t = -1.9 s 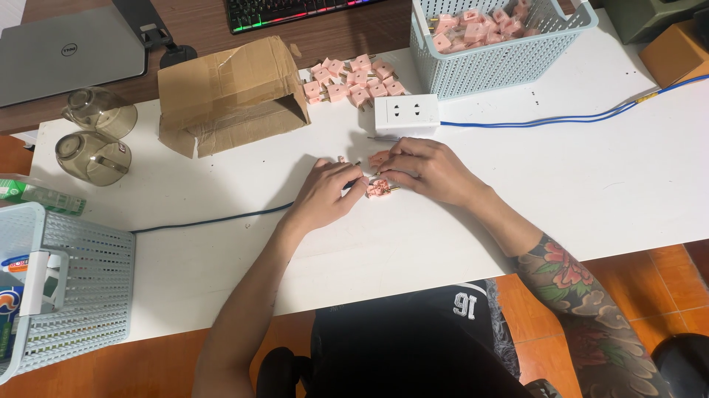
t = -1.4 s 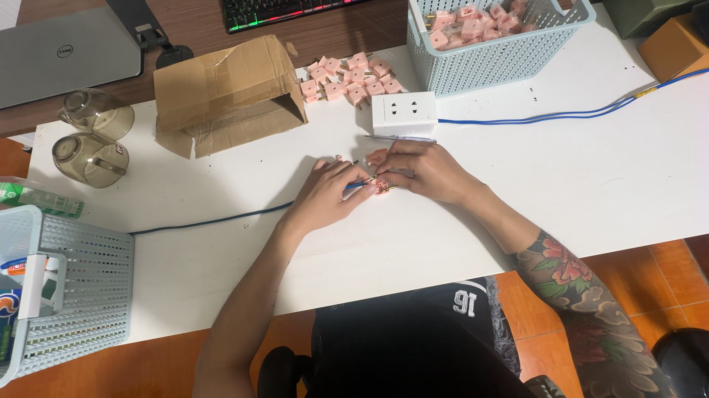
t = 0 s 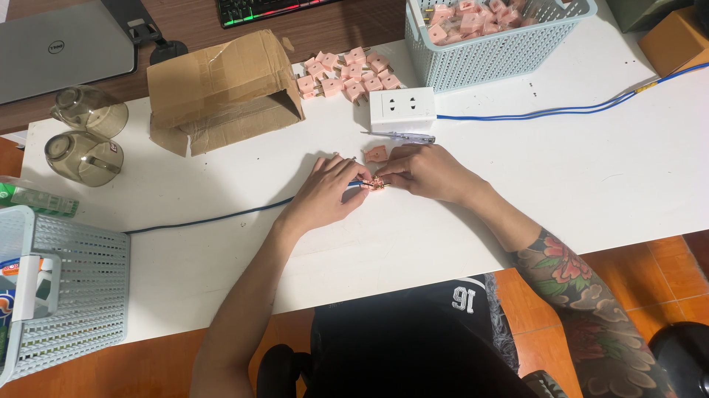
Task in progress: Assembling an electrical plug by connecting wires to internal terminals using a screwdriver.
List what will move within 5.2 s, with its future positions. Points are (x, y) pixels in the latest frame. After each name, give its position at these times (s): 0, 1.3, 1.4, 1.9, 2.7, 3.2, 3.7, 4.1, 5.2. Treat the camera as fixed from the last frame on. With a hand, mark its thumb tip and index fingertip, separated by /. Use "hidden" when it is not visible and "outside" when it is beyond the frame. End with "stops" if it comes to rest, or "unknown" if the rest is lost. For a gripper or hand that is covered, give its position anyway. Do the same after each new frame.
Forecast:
clear tester screwdriver: (403, 136) (403, 136) (403, 136) (402, 138) (382, 116) (360, 147) (367, 150) (369, 151) (369, 163)
right hand: (385, 179)/(379, 176) (388, 177)/(384, 176) (389, 177)/(382, 176) (422, 145)/(422, 136) (401, 111)/(397, 75) (392, 137)/(380, 103) (384, 148)/(369, 120) (384, 147)/(367, 122) (377, 160)/(363, 139)

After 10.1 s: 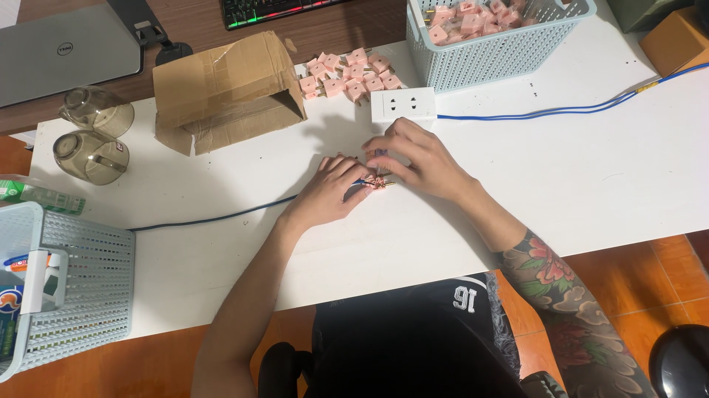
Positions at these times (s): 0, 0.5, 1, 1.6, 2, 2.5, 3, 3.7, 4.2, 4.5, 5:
clear tester screwdriver: (379, 157) (380, 157) (378, 155) (379, 154) (400, 127) (397, 140) (383, 146) stops
left hand: (370, 192)/(367, 180) (372, 191)/(369, 180) (371, 192)/(367, 181) (371, 192)/(371, 178) (370, 192)/(376, 173) (374, 195)/(374, 182) (373, 192)/(370, 182) (372, 191)/(369, 185) (370, 178)/(367, 180) stops
right hand: (373, 161)/(367, 147) (372, 158)/(359, 144) (371, 156)/(362, 143) (369, 161)/(366, 144) (411, 130)/(422, 118) (408, 146)/(406, 140) (389, 173)/(392, 165) (387, 185)/(388, 179) (383, 178)/(384, 170) (380, 177)/(378, 171) (380, 177)/(376, 171)

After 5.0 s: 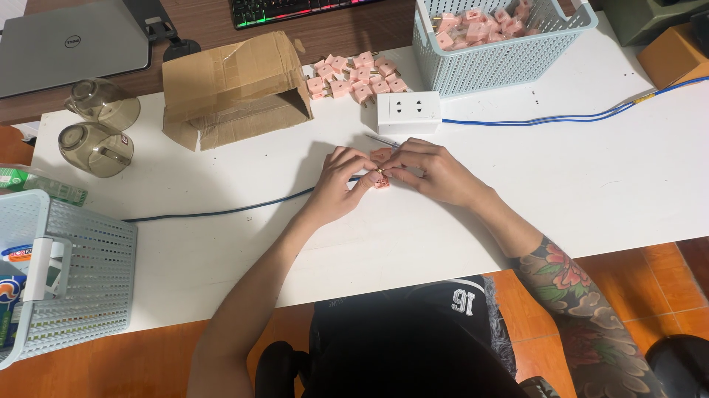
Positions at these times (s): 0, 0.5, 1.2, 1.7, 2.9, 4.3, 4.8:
right hand: (386, 176)/(383, 170) (386, 172)/(382, 167) (388, 184)/(387, 179) (387, 185)/(385, 179) (385, 182)/(387, 178) (388, 184)/(386, 183) (391, 184)/(392, 184)

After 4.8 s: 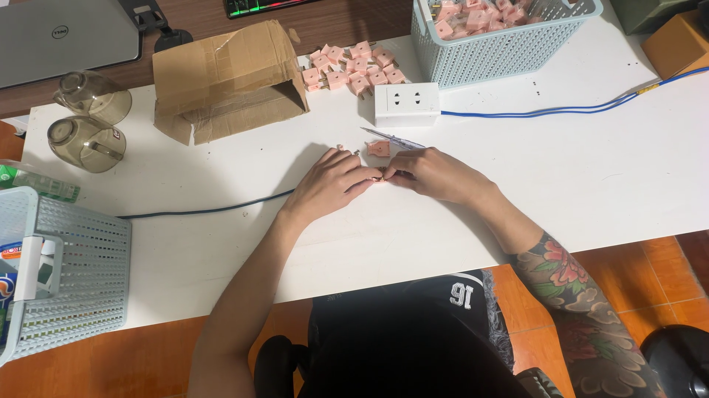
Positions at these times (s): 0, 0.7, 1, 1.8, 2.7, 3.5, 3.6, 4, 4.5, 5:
clear tester screwdriver: (399, 140) (399, 140) (402, 143) (394, 119) (389, 146) (388, 155) stops
right hand: (389, 179)/(390, 179) (400, 155)/(397, 149) (419, 145)/(422, 135) (394, 114)/(386, 93) (391, 146)/(388, 128) (381, 161)/(375, 145) stops

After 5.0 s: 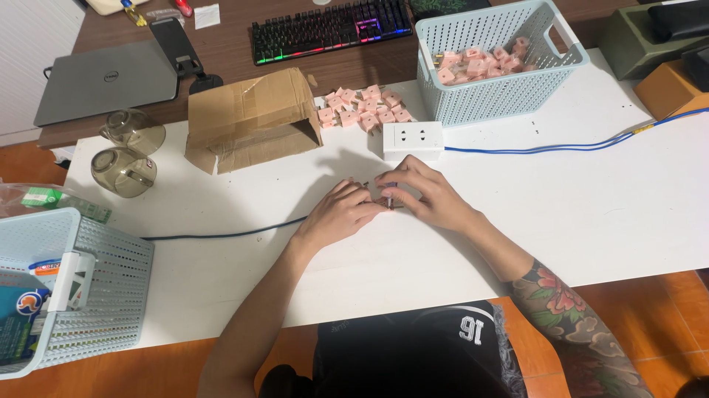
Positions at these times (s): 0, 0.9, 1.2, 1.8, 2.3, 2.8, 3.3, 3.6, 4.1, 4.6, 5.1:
clear tester screwdriver: (391, 190) (393, 190) (392, 189) (392, 189) (391, 191) (392, 194) (391, 194) (394, 191) (393, 192) (416, 162) (400, 191)
left hand: (376, 207)/(380, 212) (377, 207)/(379, 212) (376, 207)/(379, 211) (376, 207)/(381, 210) (376, 205)/(376, 212) (375, 207)/(376, 212) (377, 206)/(380, 210) (377, 208)/(379, 211) (378, 209)/(379, 213) (356, 189)/(362, 177) (354, 191)/(351, 178)
right hand: (386, 193)/(379, 180) (382, 199)/(374, 178) (385, 195)/(379, 180) (386, 191)/(377, 177) (383, 200)/(378, 182) (386, 191)/(375, 181) (384, 193)/(376, 181) (382, 192)/(378, 182) (380, 195)/(378, 182) (419, 156)/(410, 142) (388, 207)/(393, 191)

